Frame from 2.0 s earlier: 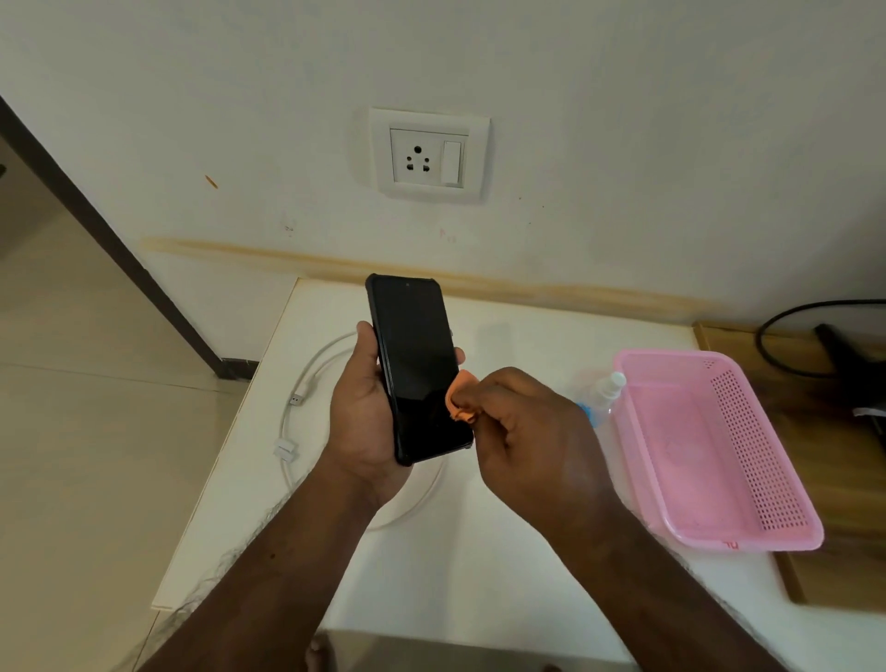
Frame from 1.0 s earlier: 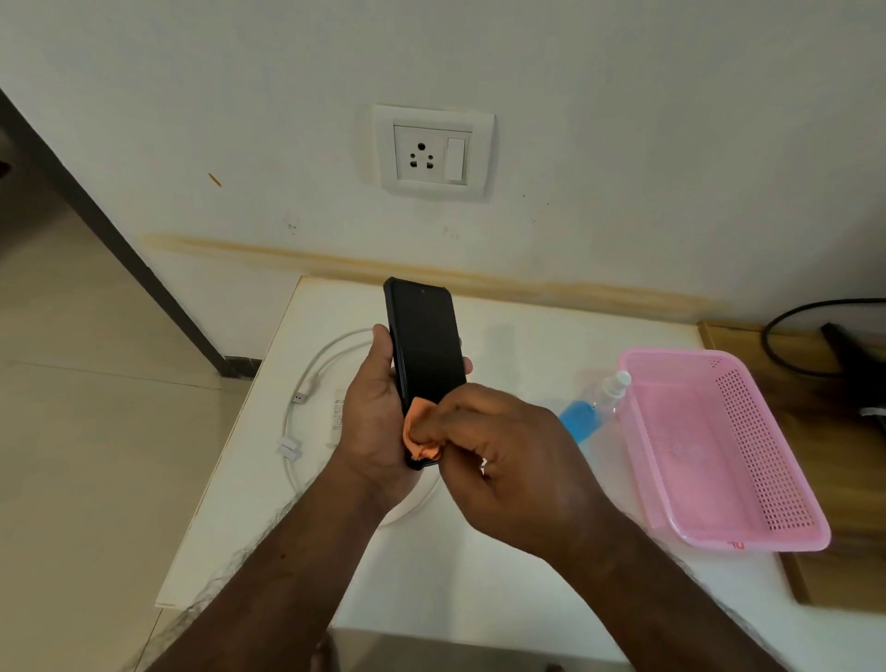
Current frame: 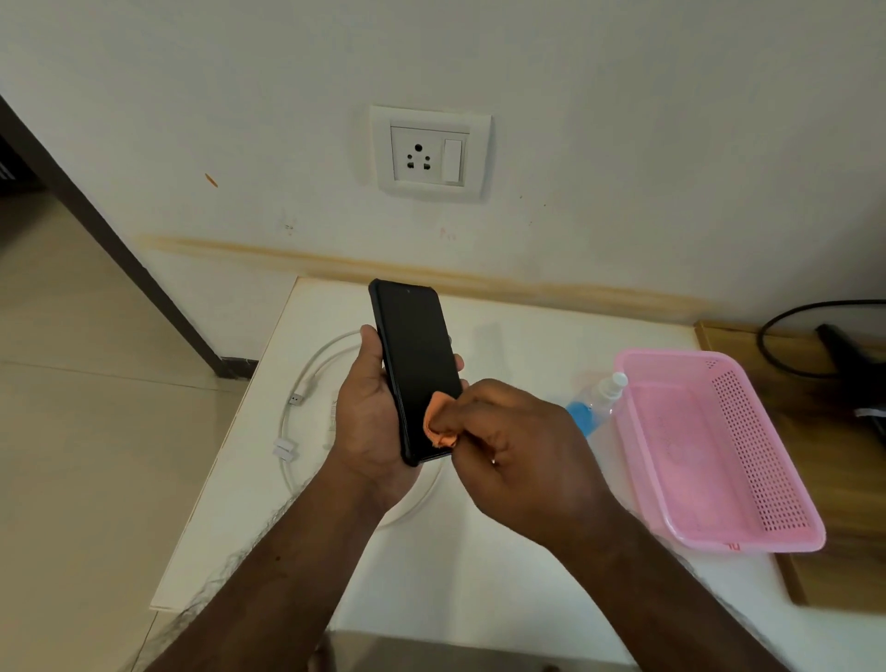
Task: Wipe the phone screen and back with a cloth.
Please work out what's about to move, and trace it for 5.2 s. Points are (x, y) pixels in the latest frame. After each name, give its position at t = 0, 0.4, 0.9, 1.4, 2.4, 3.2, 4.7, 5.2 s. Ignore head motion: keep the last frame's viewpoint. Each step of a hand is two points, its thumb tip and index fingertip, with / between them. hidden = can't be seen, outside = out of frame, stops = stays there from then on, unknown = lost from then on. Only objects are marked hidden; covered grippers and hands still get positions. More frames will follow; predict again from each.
black smartphone: (417, 371) (412, 368) (410, 367) (426, 372) (437, 374) (480, 404) (469, 404) (437, 380)
orange cloth: (439, 420) (445, 418) (449, 406) (463, 408) (476, 393) (543, 340) (457, 366) (423, 422)
left hand: (371, 328)/(453, 341) (368, 326)/(448, 333) (360, 326)/(445, 334) (373, 331)/(458, 345) (386, 331)/(463, 347) (449, 344)/(531, 383) (440, 351)/(494, 372) (395, 334)/(468, 362)
right hand: (448, 437)/(432, 419) (454, 436)/(435, 419) (462, 429)/(444, 416) (478, 420)/(455, 410) (490, 399)/(470, 390) (557, 344)/(543, 326) (484, 386)/(452, 366) (448, 440)/(421, 426)

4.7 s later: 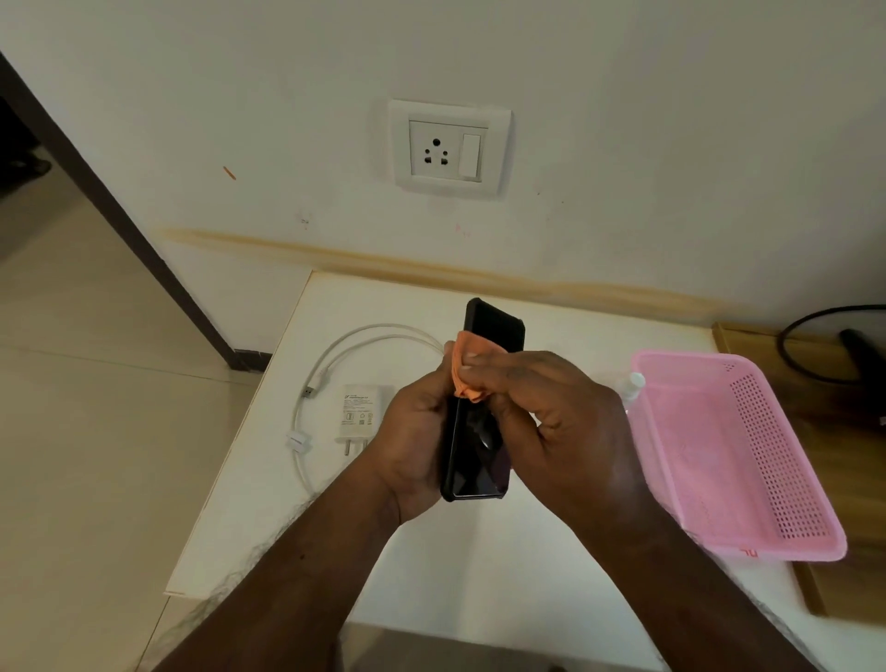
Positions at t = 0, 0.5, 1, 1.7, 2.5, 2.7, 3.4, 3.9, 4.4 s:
black smartphone: (483, 402) (451, 377) (434, 372) (446, 378) (448, 373) (446, 373) (453, 374) stops
orange cloth: (473, 363) (438, 419) (435, 473) (605, 350) (574, 497) (588, 494) stops
left hand: (456, 348)/(509, 370) (411, 330)/(484, 360) (389, 326)/(466, 347) (408, 326)/(480, 353) (413, 324)/(486, 353) (412, 323)/(485, 351) (420, 327)/(492, 352) stops
right hand: (501, 384)/(468, 364) (463, 438)/(435, 423) (456, 482)/(431, 476) (628, 319)/(626, 311) (596, 480)/(582, 474) (601, 464)/(599, 461) (597, 471)/(618, 450) (592, 481)/(601, 441) (597, 476)/(601, 445)

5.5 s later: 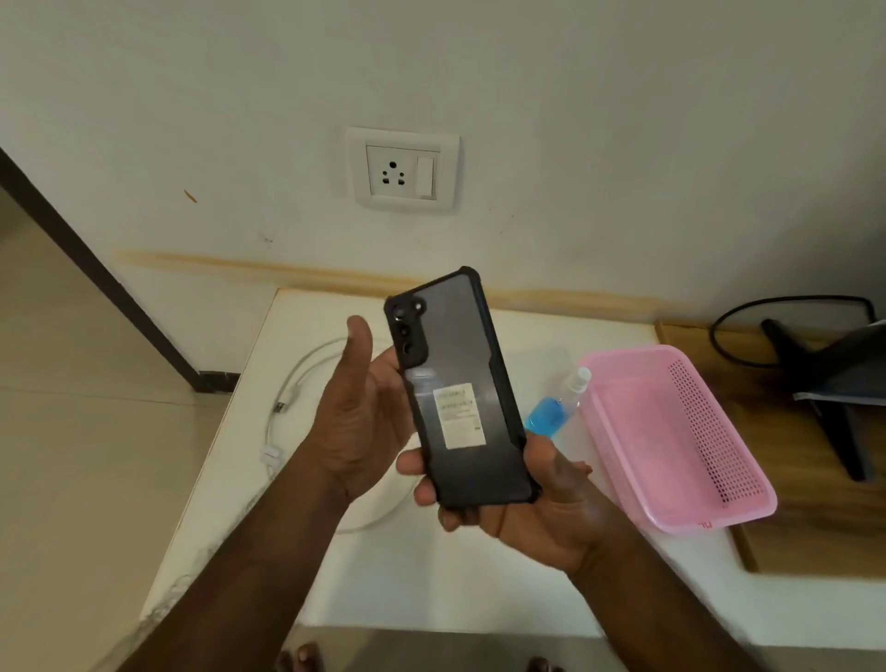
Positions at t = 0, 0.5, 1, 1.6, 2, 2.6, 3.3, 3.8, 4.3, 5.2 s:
black smartphone: (460, 389) (432, 377) (404, 365) (431, 370) (427, 370) (428, 375) (447, 394) (422, 373) (409, 368) (419, 370)
spray bottle with blue liquid: (556, 405) (556, 405) (556, 405) (558, 405) (553, 399) (560, 416) (563, 413) (555, 423) (569, 415) (533, 395)

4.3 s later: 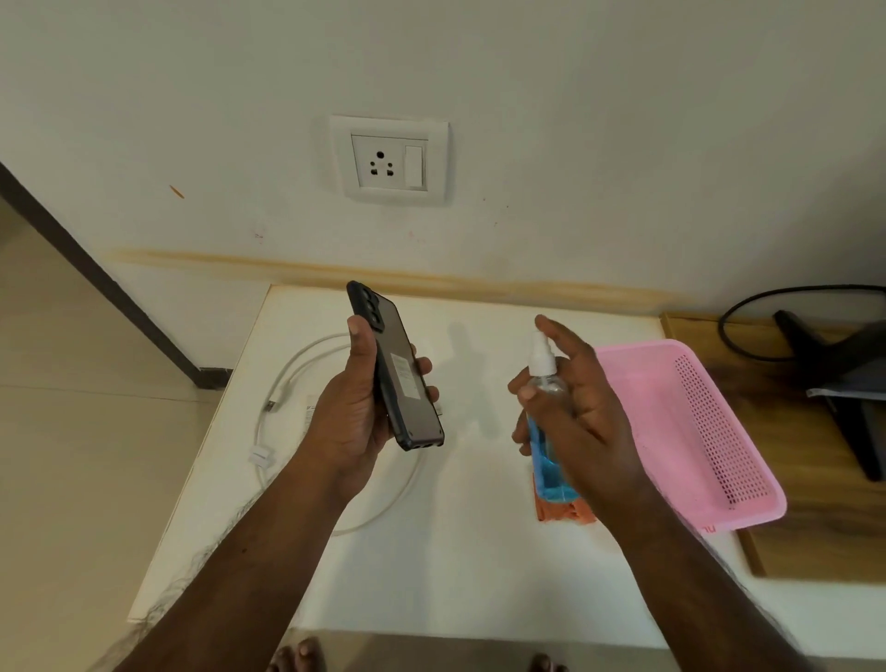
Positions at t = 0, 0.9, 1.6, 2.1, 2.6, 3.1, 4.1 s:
black smartphone: (396, 367) (406, 370) (391, 364) (393, 367) (404, 384) (465, 435) (461, 428)
orange cloth: (562, 509) (562, 509) (562, 509) (541, 509) (515, 447) (574, 373) (557, 349)
spray bottle with blue liquid: (551, 421) (525, 397) (528, 422) stops
left hand: (364, 324)/(415, 338) (367, 329)/(431, 337) (352, 318)/(423, 327) (353, 319)/(421, 328) (379, 331)/(452, 354) (478, 385)/(510, 408) (483, 379)/(517, 398)
right hand: (529, 379)/(542, 324) (499, 396)/(526, 357) (561, 440)/(559, 422) (541, 485)/(543, 455) (512, 381)/(518, 380) (526, 350)/(518, 329) (502, 363)/(509, 315)

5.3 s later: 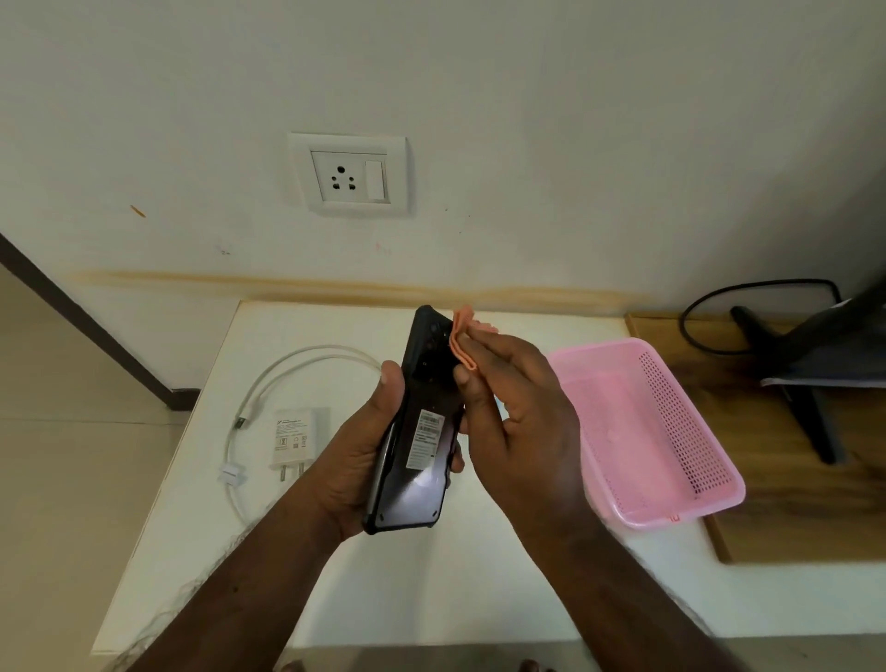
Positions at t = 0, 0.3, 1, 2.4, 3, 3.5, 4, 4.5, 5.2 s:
black smartphone: (418, 420) (394, 400) (354, 374) (426, 427) (375, 388) (414, 413) (403, 409) (405, 416) (433, 446)
orange cloth: (468, 337) (429, 360) (397, 406) (468, 374) (391, 436) (435, 378) (495, 369) (420, 398) (487, 358)
left hand: (405, 372)/(470, 401) (368, 359)/(441, 358) (326, 335)/(390, 339) (426, 396)/(458, 404) (340, 355)/(420, 363) (397, 365)/(448, 380) (381, 351)/(440, 387) (386, 354)/(446, 382) (438, 388)/(476, 425)
right hand: (472, 370)/(465, 332) (432, 392)/(425, 354) (407, 422)/(394, 408) (481, 369)/(481, 343) (408, 449)/(383, 430) (451, 397)/(430, 369) (505, 357)/(503, 349) (436, 415)/(413, 398) (488, 371)/(483, 356)

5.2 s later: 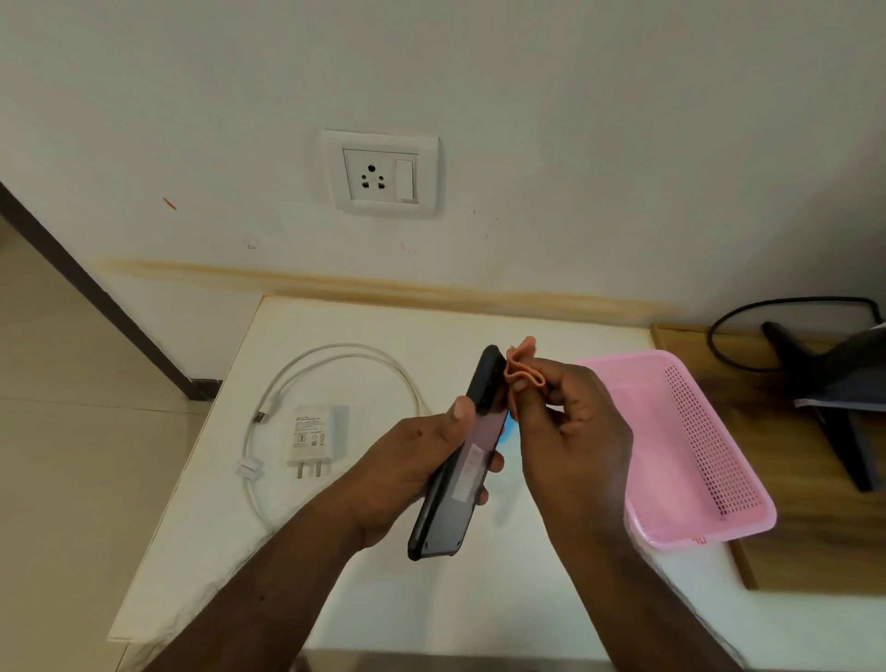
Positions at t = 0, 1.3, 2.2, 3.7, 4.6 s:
black smartphone: (462, 454) (452, 457) (397, 386) (420, 416) (416, 426)
orange cloth: (522, 367) (513, 358) (399, 463) (511, 525) (522, 503)
left hand: (474, 397)/(504, 434) (460, 392)/(501, 446) (358, 338)/(418, 348) (450, 383)/(421, 400) (458, 395)/(394, 404)
right hand: (519, 380)/(516, 365) (525, 374)/(514, 353) (403, 479)/(391, 464) (506, 496)/(503, 493) (495, 447)/(538, 456)

